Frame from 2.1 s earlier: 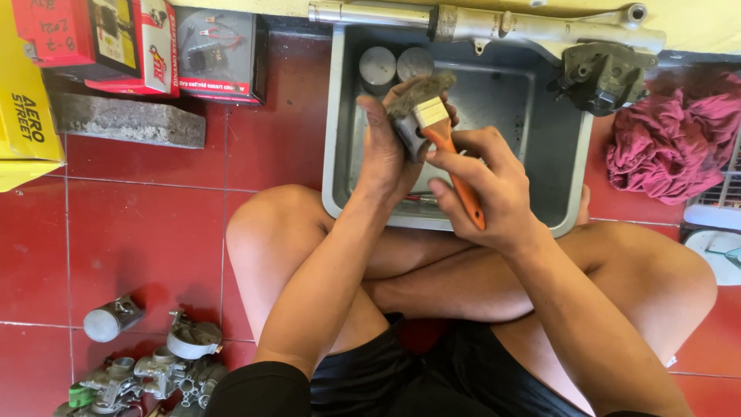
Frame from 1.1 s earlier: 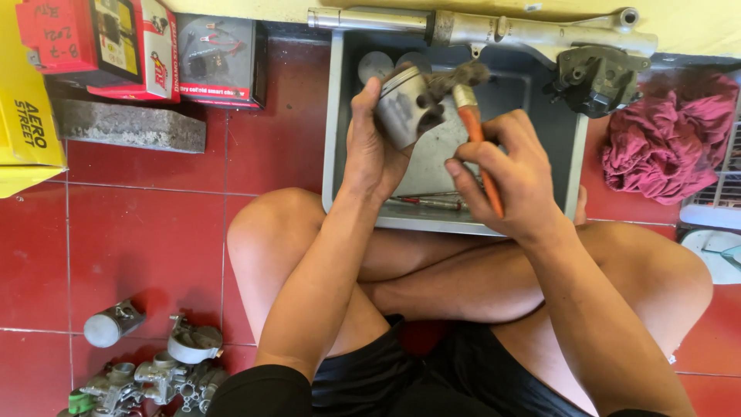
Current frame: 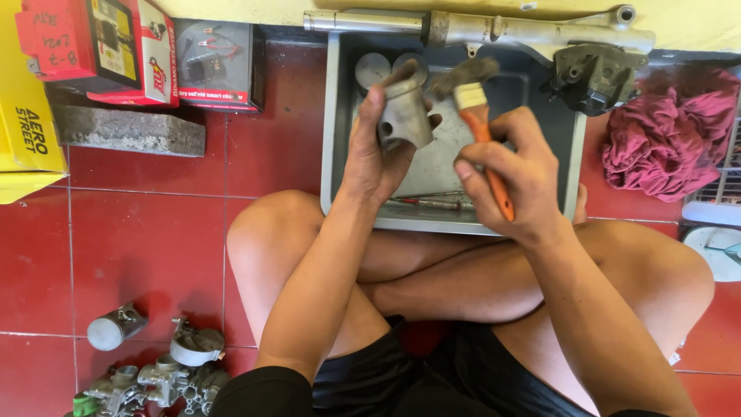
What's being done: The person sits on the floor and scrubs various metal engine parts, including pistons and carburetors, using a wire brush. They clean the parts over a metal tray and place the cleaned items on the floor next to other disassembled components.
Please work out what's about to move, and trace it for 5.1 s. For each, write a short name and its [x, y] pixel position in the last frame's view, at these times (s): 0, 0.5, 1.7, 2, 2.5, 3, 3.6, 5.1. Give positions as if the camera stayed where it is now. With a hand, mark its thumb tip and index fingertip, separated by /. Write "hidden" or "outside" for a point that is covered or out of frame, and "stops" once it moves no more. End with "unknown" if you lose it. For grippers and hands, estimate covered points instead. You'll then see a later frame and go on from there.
orange-handled brush: [479, 130] [478, 126] [510, 136] [502, 140] [525, 139] [458, 120] [474, 104] [114, 353]
grey metal piston: [405, 110] [404, 110] [459, 160] [460, 161] [420, 109] [453, 110] [447, 77] [444, 77]
left hand: [376, 91]/[414, 67] [443, 128]/[401, 64] [466, 184]/[467, 87] [468, 185]/[466, 86] [433, 125]/[410, 72] [454, 119]/[424, 98] [375, 78]/[369, 96] [93, 412]/outside
right hand: [461, 162]/[464, 157] [465, 149]/[464, 147] [521, 118]/[520, 170] [505, 125]/[512, 183] [495, 121]/[476, 108] [446, 131]/[458, 93] [452, 114]/[472, 73] [85, 381]/[90, 370]

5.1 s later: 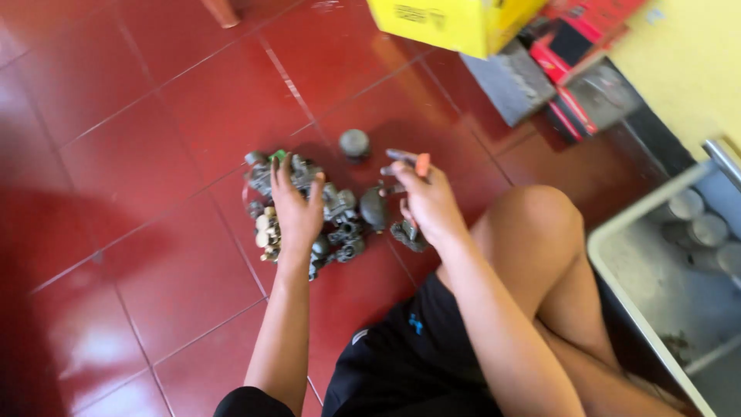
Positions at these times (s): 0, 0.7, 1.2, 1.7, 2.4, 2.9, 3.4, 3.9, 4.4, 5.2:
orange-handled brush: [421, 167] [372, 200] [378, 189] [464, 166] outside outside outside outside outside outside
grey metal piston with wrist pin: [354, 145] [354, 145] [359, 147] [412, 135] outside outside outside outside outside [740, 256]
left hand: [322, 175]/[290, 153] [364, 160]/[341, 116] [374, 160]/[366, 128] [398, 106]/[410, 114] outside outside outside outside outside outside
right hand: [397, 162]/[388, 158] [363, 200]/[369, 190] [365, 190]/[376, 178] [493, 138]/[486, 134] outside outside outside outside outside outside

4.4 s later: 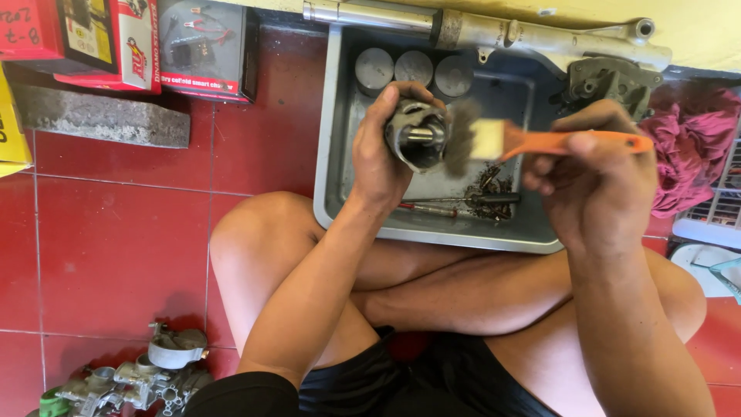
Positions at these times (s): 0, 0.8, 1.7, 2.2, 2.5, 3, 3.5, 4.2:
orange-handled brush: [538, 142] [458, 143] [450, 151] [462, 152] [462, 150] [469, 155] [460, 158] [460, 148]
grey metal piston with wrist pin: [418, 134] [416, 123] [406, 123] [418, 128] [418, 125] [419, 132] [406, 135] [400, 122]
left hand: [392, 91]/[427, 101] [389, 89]/[422, 94] [382, 104]/[401, 93] [405, 126]/[409, 104] [399, 115]/[409, 101] [403, 123]/[409, 104] [373, 106]/[405, 105] [366, 92]/[392, 89]
right hand: [572, 139]/[567, 138] [464, 173]/[453, 164] [453, 182]/[454, 140] [462, 182]/[467, 133] [466, 176]/[466, 134] [478, 165]/[475, 157] [467, 165]/[471, 163] [467, 173]/[465, 138]

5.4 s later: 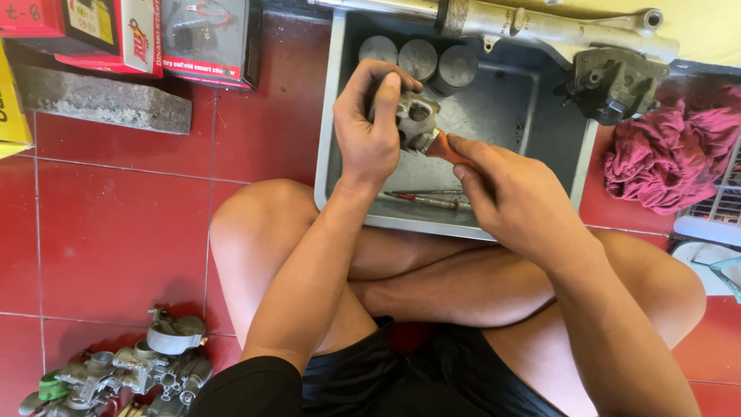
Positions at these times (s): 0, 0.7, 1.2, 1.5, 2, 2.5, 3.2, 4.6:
orange-handled brush: [447, 148] [478, 127] [529, 104] [557, 99] [500, 125] [512, 111] [556, 102] [498, 101]
grey metal piston with wrist pin: [410, 119] [388, 88] [422, 71] [435, 81] [437, 101] [455, 113] [410, 65] [420, 104]
left hand: [391, 77]/[406, 90] [359, 58]/[388, 52] [401, 60]/[444, 63] [470, 111]/[433, 48] [476, 126]/[447, 59] [482, 146]/[456, 75] [370, 85]/[407, 63] [388, 85]/[413, 67]
right hand: [461, 172]/[449, 143] [494, 134]/[482, 133] [530, 123]/[541, 96] [562, 114]/[576, 92] [500, 134]/[505, 112] [514, 123]/[520, 97] [566, 116]/[565, 98] [505, 118]/[508, 98]

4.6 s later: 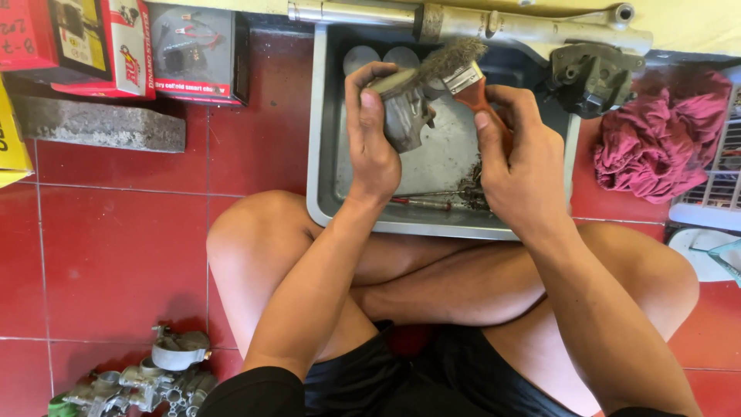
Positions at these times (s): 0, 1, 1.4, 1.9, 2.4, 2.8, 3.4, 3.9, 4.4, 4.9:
orange-handled brush: [478, 102] [465, 114] [462, 111] [456, 112] [464, 108] [462, 105] [459, 108] [457, 111] [473, 105] [450, 111]
left hand: [369, 92]/[393, 74] [374, 91]/[389, 69] [366, 91]/[385, 72] [356, 89]/[380, 72] [355, 84]/[386, 68] [356, 88]/[382, 70] [354, 87]/[382, 70] [355, 87]/[383, 71] [356, 86]/[389, 71] [349, 90]/[382, 74]
right hand: [485, 118]/[488, 98] [475, 123]/[473, 124] [467, 129]/[471, 108] [463, 123]/[457, 118] [471, 114]/[464, 113] [469, 111]/[462, 111] [465, 118]/[459, 114] [465, 125]/[464, 119] [480, 118]/[482, 110] [458, 121]/[453, 122]

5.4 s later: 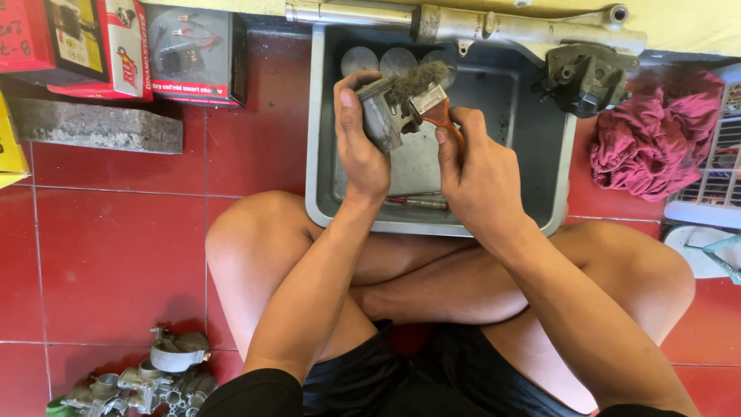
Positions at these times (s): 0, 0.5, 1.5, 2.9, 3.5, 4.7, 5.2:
orange-handled brush: [441, 117] [435, 122] [463, 119] [458, 120] [472, 125] [462, 130] [450, 134]
left hand: [343, 95]/[379, 80] [358, 97]/[376, 84] [373, 93]/[389, 75] [412, 103]/[391, 73] [404, 112]/[397, 64] [410, 114]/[396, 73] [402, 111]/[389, 78]
right hand: [445, 135]/[452, 126] [436, 147]/[453, 123] [468, 134]/[476, 125] [462, 133]/[466, 122] [478, 137]/[470, 133] [461, 145]/[477, 135] [448, 153]/[461, 143]

